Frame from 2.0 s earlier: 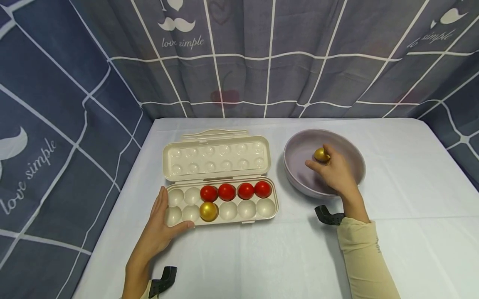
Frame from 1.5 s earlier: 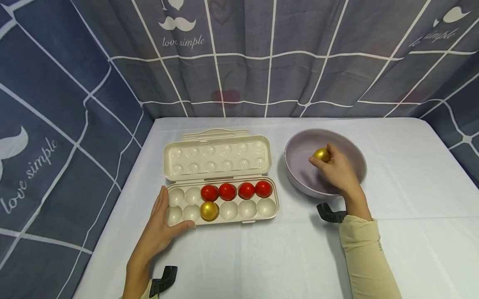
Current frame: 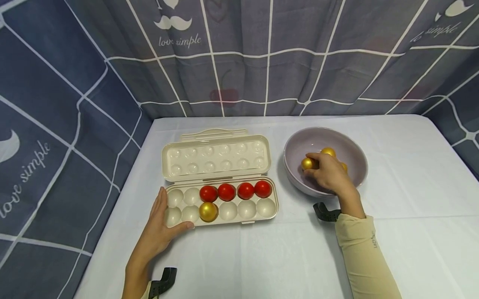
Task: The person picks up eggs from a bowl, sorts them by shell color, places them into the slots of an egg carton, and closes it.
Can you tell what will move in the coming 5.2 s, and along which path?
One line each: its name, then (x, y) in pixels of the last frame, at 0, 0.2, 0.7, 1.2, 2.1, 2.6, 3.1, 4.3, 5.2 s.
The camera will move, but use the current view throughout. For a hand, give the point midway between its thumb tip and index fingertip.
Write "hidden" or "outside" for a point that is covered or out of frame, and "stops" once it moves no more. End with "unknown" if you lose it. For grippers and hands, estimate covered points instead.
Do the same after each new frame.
gold egg: (309, 164) (309, 164) (309, 163) (307, 160) (310, 154) (308, 149) (301, 150) (264, 170) (234, 197)
right hand: (305, 163) (305, 163) (304, 163) (304, 160) (304, 155) (303, 150) (296, 151) (259, 171) (227, 200)

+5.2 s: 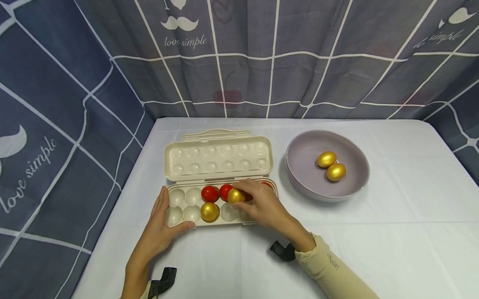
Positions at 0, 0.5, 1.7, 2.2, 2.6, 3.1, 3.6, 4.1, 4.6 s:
gold egg: (237, 197) (228, 211) stops
right hand: (229, 200) (220, 215) (223, 215) (231, 201) (241, 187) (254, 174) (266, 165) (277, 157) (291, 151)

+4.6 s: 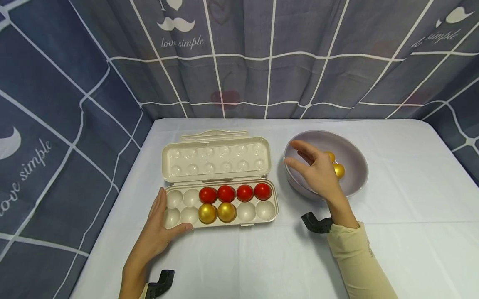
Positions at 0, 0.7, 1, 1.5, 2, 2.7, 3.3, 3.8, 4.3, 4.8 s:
gold egg: (327, 158) (327, 158) (327, 158) (327, 158) (325, 158) (323, 159) (311, 168) (311, 169) (311, 168) (313, 160)
right hand: (289, 152) (303, 148) (307, 148) (312, 151) (318, 152) (316, 154) (308, 163) (305, 170) (304, 170) (307, 160)

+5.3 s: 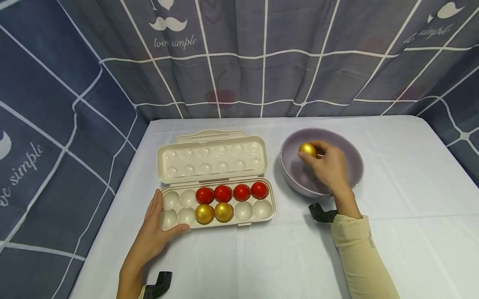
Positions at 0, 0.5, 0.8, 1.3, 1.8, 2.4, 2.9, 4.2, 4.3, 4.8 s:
gold egg: (308, 151) (306, 148) (302, 147) (284, 154) (271, 163) (257, 177) (251, 189) (243, 210) stops
right hand: (304, 149) (303, 146) (298, 146) (279, 153) (266, 163) (250, 180) (246, 193) (241, 216) stops

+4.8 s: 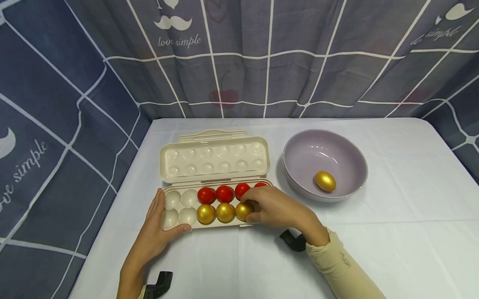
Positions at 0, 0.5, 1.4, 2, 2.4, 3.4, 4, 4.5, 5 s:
right hand: (243, 215) (253, 192) (276, 169) (293, 165) (300, 164) (320, 167) (320, 172) (320, 177) (319, 181)

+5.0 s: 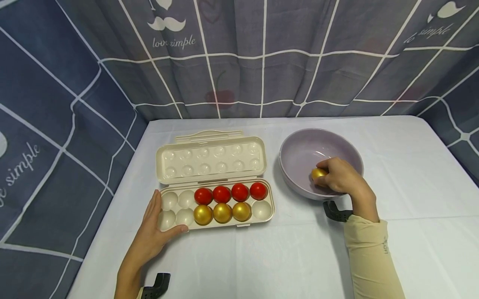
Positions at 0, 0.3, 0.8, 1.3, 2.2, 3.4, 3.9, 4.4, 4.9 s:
gold egg: (320, 175) (319, 174) (318, 173) (311, 169) (287, 168) (258, 197) (259, 209) stops
right hand: (315, 180) (315, 178) (312, 175) (308, 167) (285, 168) (255, 201) (256, 213) stops

